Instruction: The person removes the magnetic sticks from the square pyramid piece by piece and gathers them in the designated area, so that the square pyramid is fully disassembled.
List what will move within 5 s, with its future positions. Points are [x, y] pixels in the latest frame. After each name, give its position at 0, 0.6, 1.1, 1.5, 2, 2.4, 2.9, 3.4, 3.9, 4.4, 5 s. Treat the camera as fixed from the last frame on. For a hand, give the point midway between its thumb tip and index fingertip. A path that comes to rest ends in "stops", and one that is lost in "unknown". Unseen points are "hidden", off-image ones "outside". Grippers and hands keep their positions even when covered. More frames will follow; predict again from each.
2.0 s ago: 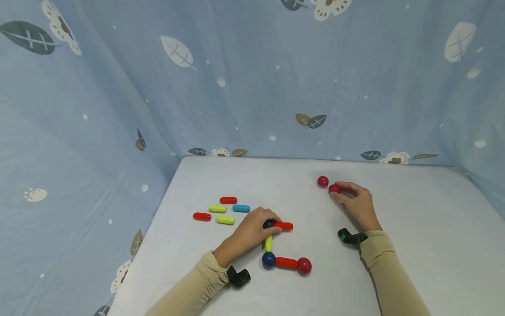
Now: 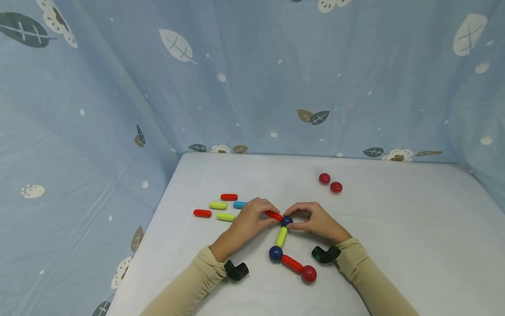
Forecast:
red magnetic stick: [274, 215] [265, 214] [255, 215] stops
blue magnetic ball: [286, 222] [291, 219] [291, 219] [291, 219] [290, 220] [290, 220] [319, 191] [352, 189] [350, 190] [353, 198] [353, 198]
blue magnetic ball: [275, 254] [279, 250] [279, 250] [279, 250] [279, 250] [278, 251] [278, 254] [278, 254] [277, 253] [282, 242] [290, 235]
red magnetic stick: [292, 264] [294, 260] [295, 260] [295, 260] [295, 260] [293, 260] [294, 262] [294, 263] [292, 263] [287, 259] [288, 253]
red magnetic ball: [309, 274] [310, 272] [311, 271] [311, 271] [311, 271] [310, 271] [311, 271] [312, 272] [309, 274] [295, 277] [286, 273]
left hand: [278, 220] [267, 219] [257, 218] [259, 217] [282, 244] [279, 246] [278, 247] [278, 247] [279, 246] [278, 239] [278, 235]
right hand: [284, 224] [288, 222] [288, 222] [288, 222] [288, 222] [287, 222] [320, 194] [355, 188] [354, 187] [358, 176] [290, 229]

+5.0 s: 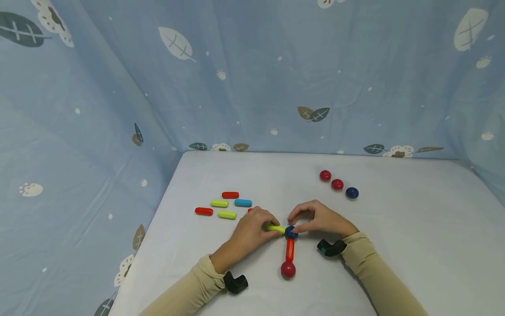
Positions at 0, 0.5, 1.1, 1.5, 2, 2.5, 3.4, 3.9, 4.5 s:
yellow-green magnetic stick: [276, 229] [275, 230] [273, 205] stops
blue magnetic ball: [291, 233] [290, 232] [292, 230] [292, 229] [291, 228] [293, 230] [312, 202] [361, 185] [360, 189]
red magnetic stick: [290, 250] [291, 250] [293, 248] [293, 247] [287, 246] [285, 243] [283, 239] stops
red magnetic ball: [288, 270] [291, 269] [292, 267] [292, 266] [284, 264] [276, 260] [273, 255] stops
left hand: [279, 233] [278, 236] [274, 208] [274, 207] [287, 237] [286, 249] [285, 245] stops
right hand: [291, 226] [288, 234] [290, 231] [289, 231] [288, 230] [288, 233] [311, 202] [362, 184] [362, 187]

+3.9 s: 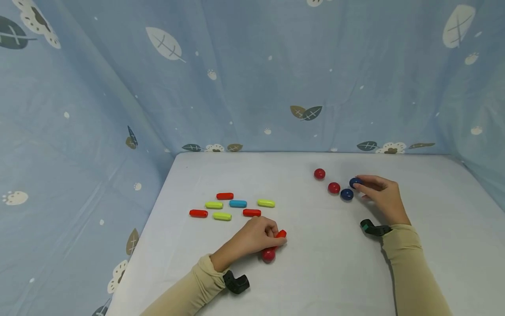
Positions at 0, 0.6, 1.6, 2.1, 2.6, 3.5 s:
red magnetic stick: [279, 239] [279, 238] [278, 228] [275, 230] [227, 232] [226, 230]
red magnetic ball: [268, 255] [269, 254] [293, 227] [292, 227] [292, 226] [359, 189]
left hand: [279, 244] [280, 244] [280, 232] [275, 234] [228, 235] [259, 273]
right hand: [356, 182] [356, 185] [290, 229] [288, 230] [288, 229] [360, 190]

